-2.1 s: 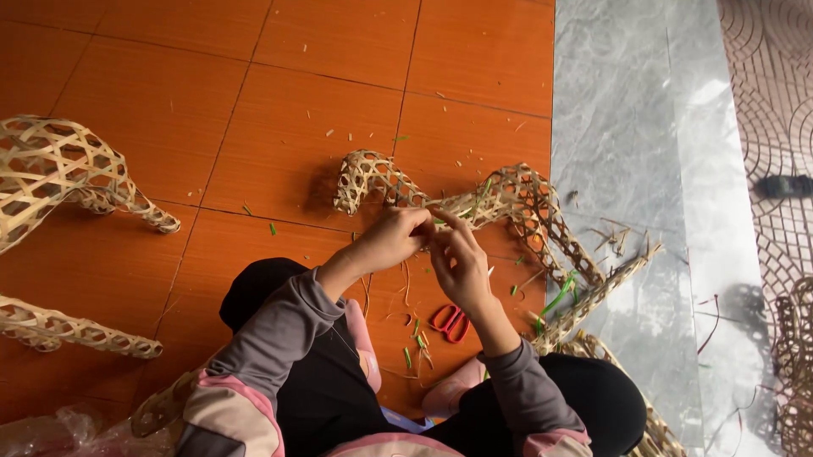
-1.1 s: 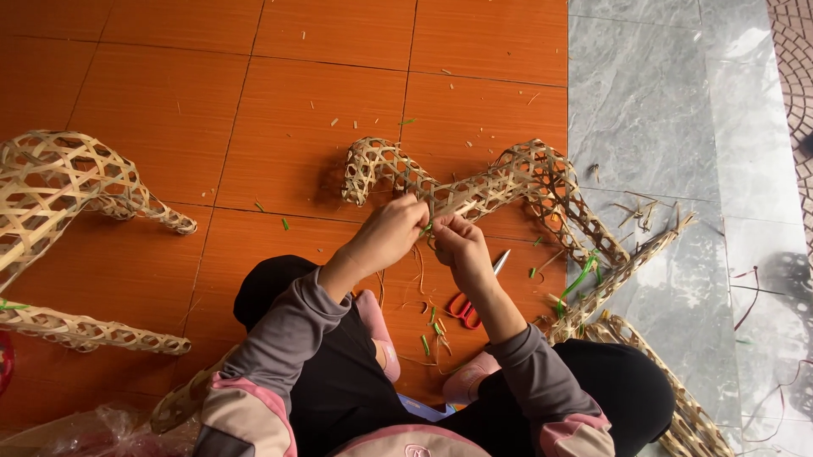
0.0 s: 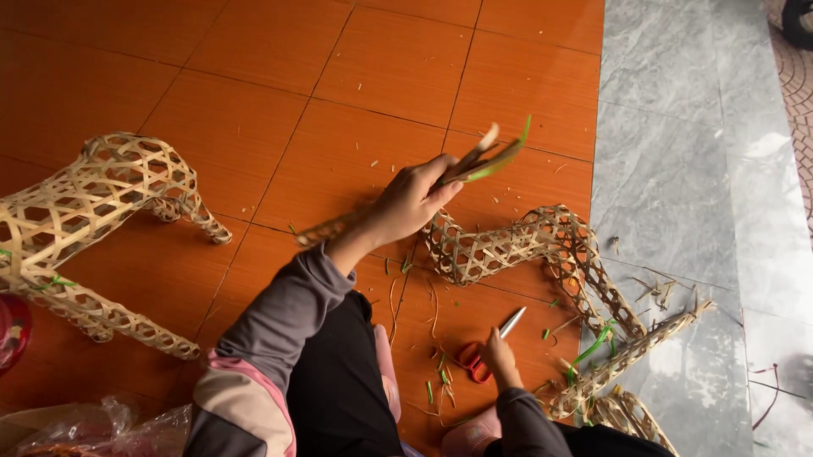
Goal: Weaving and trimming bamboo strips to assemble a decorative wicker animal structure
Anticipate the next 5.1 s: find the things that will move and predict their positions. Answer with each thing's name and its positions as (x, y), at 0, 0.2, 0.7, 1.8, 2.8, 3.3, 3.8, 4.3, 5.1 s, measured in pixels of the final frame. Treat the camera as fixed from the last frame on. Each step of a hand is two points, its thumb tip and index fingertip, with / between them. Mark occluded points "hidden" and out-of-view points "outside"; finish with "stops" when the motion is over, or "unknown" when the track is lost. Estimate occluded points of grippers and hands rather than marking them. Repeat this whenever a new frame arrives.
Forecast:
small woven bamboo animal body: (502, 248) (502, 248) (502, 248) (502, 248) (502, 248) (502, 248) (499, 244) (502, 243) (521, 168)
woven bamboo leg tube: (387, 206) (412, 236) (421, 255) (468, 317) (464, 282) (589, 301) (611, 294) (605, 292) (568, 296)
red-handled scissors: (489, 348) (493, 341) (514, 317) (487, 363) (475, 361) (470, 367) stops
left hand: (459, 186)/(463, 183) (446, 204)/(452, 208) (439, 236)/(444, 240) (500, 337)/(497, 332) (490, 276)/(490, 282) (487, 270)/(491, 279) (441, 263)/(444, 263) (453, 270)/(454, 276) (483, 188)/(474, 179)
right hand: (475, 340)/(488, 328) (481, 354)/(497, 335) (489, 316)/(490, 317) (523, 376)/(457, 357) (465, 351)/(471, 350) (688, 283)/(673, 262) (718, 266)/(704, 245) (707, 266)/(695, 245) (623, 252)/(623, 225)

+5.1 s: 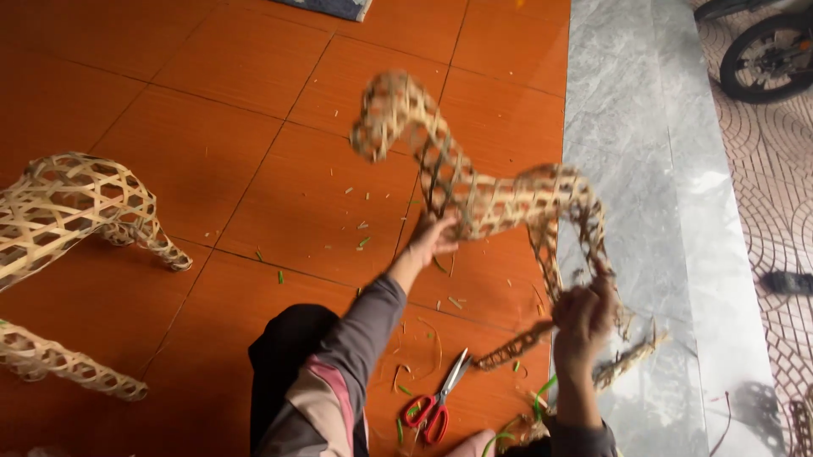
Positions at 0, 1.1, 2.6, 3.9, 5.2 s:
small woven bamboo animal body: (495, 203) (503, 220) (494, 229) (477, 237) (486, 236)
woven bamboo leg tube: (540, 333) (489, 367) (487, 362) (460, 295) (454, 346)
left hand: (458, 219)/(449, 209) (457, 267)/(436, 219) (453, 276)/(438, 230) (426, 267)/(417, 233) (439, 272)/(426, 244)
right hand: (592, 291)/(592, 264) (489, 275)/(473, 277) (475, 281)/(470, 284) (444, 297)/(461, 296) (436, 291)/(451, 288)

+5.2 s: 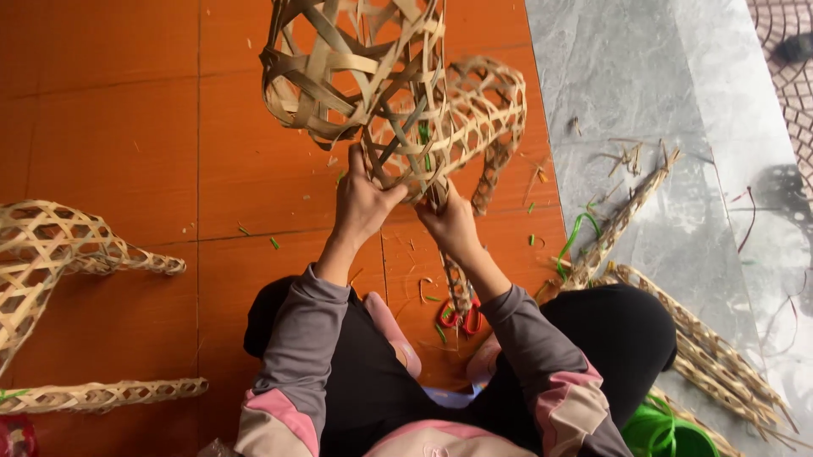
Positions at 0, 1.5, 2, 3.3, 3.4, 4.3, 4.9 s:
small woven bamboo animal body: (445, 127) (430, 159) (416, 172) (421, 187) (425, 184) (428, 181) (417, 180)
woven bamboo leg tube: (451, 254) (441, 217) (420, 252) (431, 294) stops
long green strip: (573, 235) (573, 235) (573, 235) (573, 235) (590, 226) (655, 166) (471, 193)
left hand: (407, 187)/(381, 163) (423, 194)/(394, 167) (368, 203)/(349, 205) (403, 229)/(392, 240) (406, 226)/(393, 237) (401, 221)/(393, 233) (474, 206)/(470, 209)
right hand: (414, 207)/(429, 198) (407, 213)/(427, 179) (403, 259)/(418, 251) (547, 243)/(553, 240) (562, 233)/(565, 229) (648, 181)/(678, 151) (471, 214)/(474, 218)

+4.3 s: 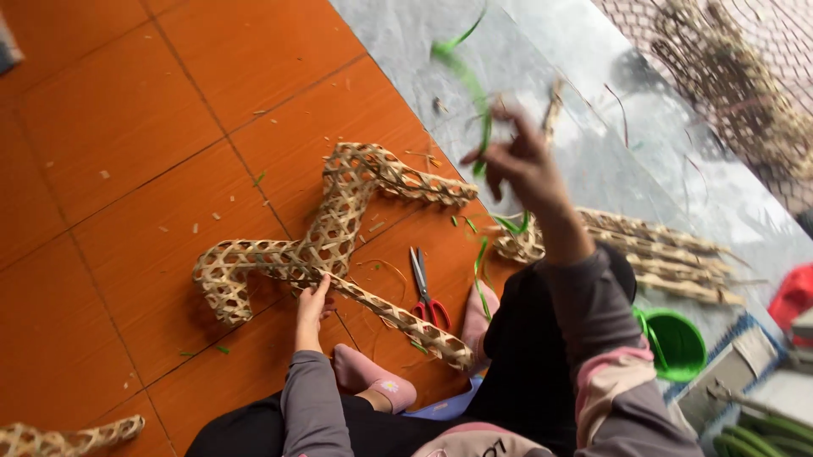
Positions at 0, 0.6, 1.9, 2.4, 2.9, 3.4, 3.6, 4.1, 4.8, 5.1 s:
long green strip: (484, 133) (357, 227) (326, 202) (291, 218) (263, 223) (345, 207) (252, 226) (234, 201) (332, 247) (339, 236)
left hand: (327, 273)/(327, 287) (359, 241)/(358, 246) (330, 247)/(348, 267) (179, 254)/(206, 272) (273, 234)/(285, 236) (283, 252)/(301, 249) (197, 270)/(205, 263) (244, 241)/(245, 227) (299, 252)/(299, 247) (224, 289)/(225, 285)
right hand: (481, 151)/(489, 115) (359, 251)/(364, 253) (352, 253)/(370, 242) (568, 172)/(579, 170) (596, 162)/(590, 130) (429, 197)/(422, 198) (531, 128)/(533, 151) (532, 158)/(557, 119) (365, 273)/(354, 272) (458, 190)/(449, 199)

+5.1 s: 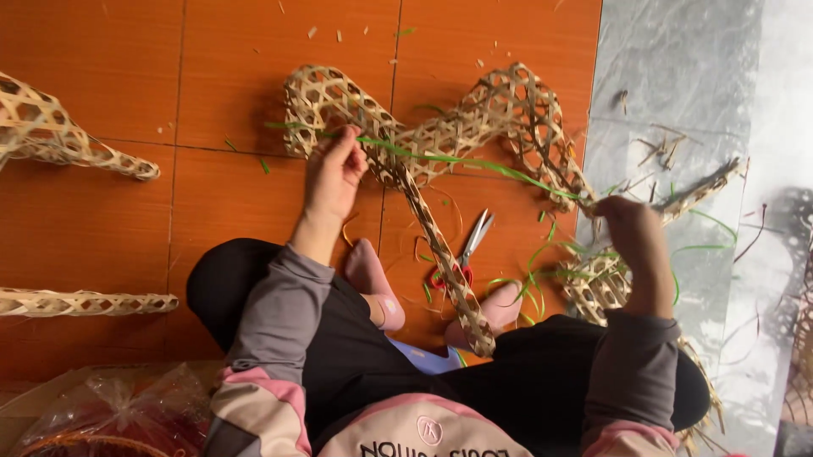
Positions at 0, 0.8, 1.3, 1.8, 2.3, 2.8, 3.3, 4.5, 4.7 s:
long green strip: (464, 163) (420, 224) (469, 192) hidden hidden hidden (425, 200) (378, 192) (429, 188)
left hand: (349, 135)/(353, 133) (409, 213)/(407, 213) (399, 213)/(402, 202) (393, 190)/(396, 186) (403, 172)/(401, 174) (408, 185)/(408, 171) (403, 180)/(406, 181) (405, 176)/(409, 189) (409, 180)/(416, 189)
right hand: (609, 211)/(588, 211) (431, 211)/(431, 209) (408, 184)/(406, 179) (413, 184)/(409, 187) (429, 203)/(430, 204) (407, 177)/(399, 176) (405, 186)/(400, 176) (419, 174)/(421, 179) (405, 189)/(405, 187)

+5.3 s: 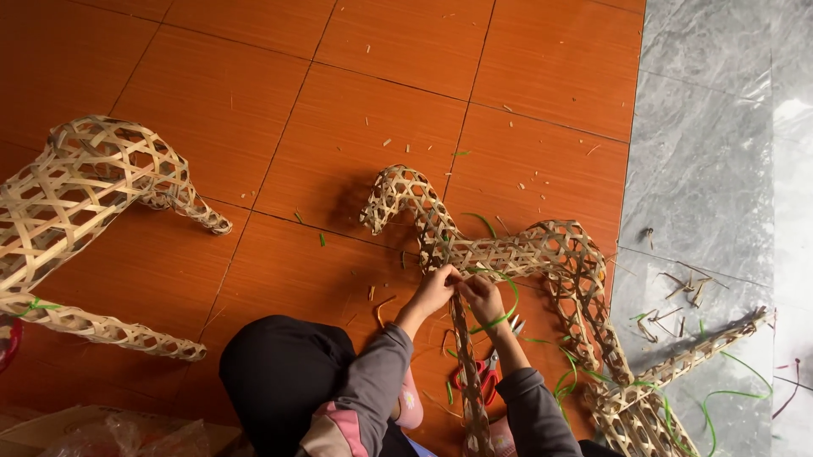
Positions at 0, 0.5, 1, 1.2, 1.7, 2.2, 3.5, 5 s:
red-handled scissors: (486, 366) (486, 366) (486, 366) (486, 366) (486, 366) (486, 366) (525, 384) (537, 345)
long green strip: (511, 298) (518, 308) (507, 312) (501, 320) (499, 306) (511, 304) (501, 247) (499, 246)
left hand: (465, 288)/(464, 282) (464, 291)/(466, 278) (452, 279)/(453, 262) (452, 286)/(451, 258) (447, 296)/(456, 284) (467, 301)/(466, 301) (480, 314)/(478, 309) (463, 285)/(461, 282)
right hand: (458, 284)/(460, 291) (464, 285)/(458, 275) (456, 290)/(456, 285) (456, 290)/(457, 287) (453, 281)/(453, 279) (471, 269)/(473, 252) (518, 381)/(525, 374) (534, 362)/(541, 349)

